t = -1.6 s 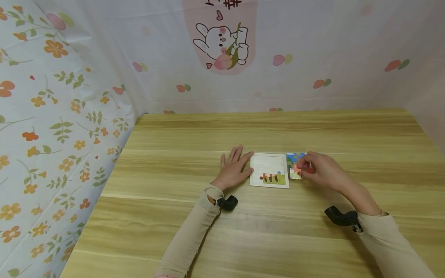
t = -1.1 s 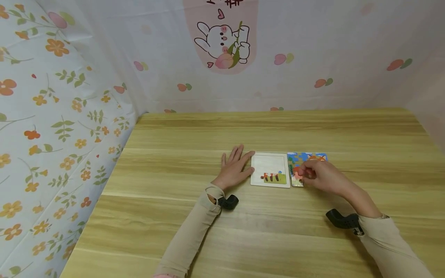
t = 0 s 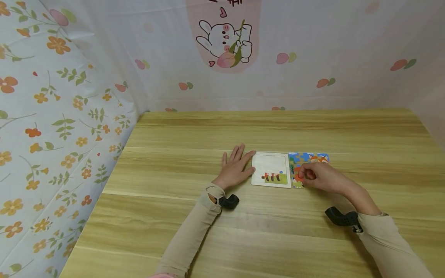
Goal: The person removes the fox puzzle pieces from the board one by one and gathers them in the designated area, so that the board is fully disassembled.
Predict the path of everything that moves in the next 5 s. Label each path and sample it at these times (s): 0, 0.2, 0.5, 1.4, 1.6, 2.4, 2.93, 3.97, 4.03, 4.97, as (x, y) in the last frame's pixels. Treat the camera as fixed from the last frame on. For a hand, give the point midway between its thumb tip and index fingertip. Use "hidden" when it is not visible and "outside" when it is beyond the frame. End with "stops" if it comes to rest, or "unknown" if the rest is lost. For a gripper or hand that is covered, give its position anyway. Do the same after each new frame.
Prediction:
right hand: (305, 181) (305, 181) (306, 181) (286, 176) (279, 176) (277, 176) (278, 177) stops

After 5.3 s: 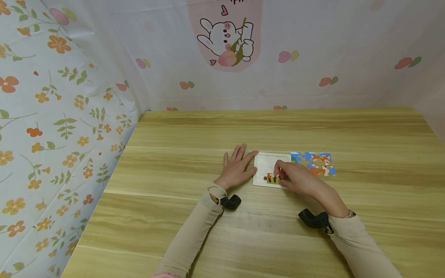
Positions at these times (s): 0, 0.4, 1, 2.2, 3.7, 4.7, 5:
puzzle edge piece with fox legs: (273, 178) (274, 176) (297, 169) (314, 179) (313, 181) hidden hidden
right hand: (282, 179) (284, 177) (307, 170) (324, 179) (312, 176) (292, 174) (288, 178)

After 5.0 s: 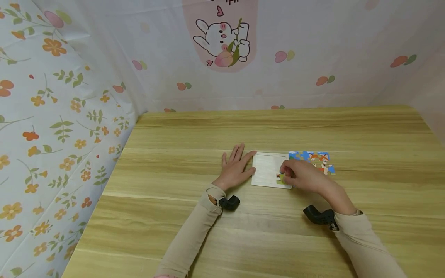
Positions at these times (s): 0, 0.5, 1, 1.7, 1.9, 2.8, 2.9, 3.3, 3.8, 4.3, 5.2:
green puzzle corner piece with blue tab: (282, 179) (282, 179) (281, 179) (282, 179) (281, 179) (280, 180) (281, 180) (281, 180) (298, 172) (321, 172) (331, 177)
right hand: (286, 178) (286, 178) (285, 179) (283, 179) (283, 178) (283, 177) (283, 176) (284, 175) (302, 167) (322, 166) (333, 170)

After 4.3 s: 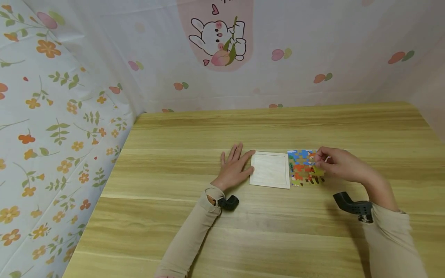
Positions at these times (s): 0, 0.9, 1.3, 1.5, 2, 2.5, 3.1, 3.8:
green puzzle corner piece with blue tab: (319, 171) (329, 175) (331, 177) (330, 178) (325, 180) (329, 179) stops
right hand: (320, 165) (331, 168) (332, 170) (331, 171) (326, 174) (328, 173) (332, 173) (336, 176)

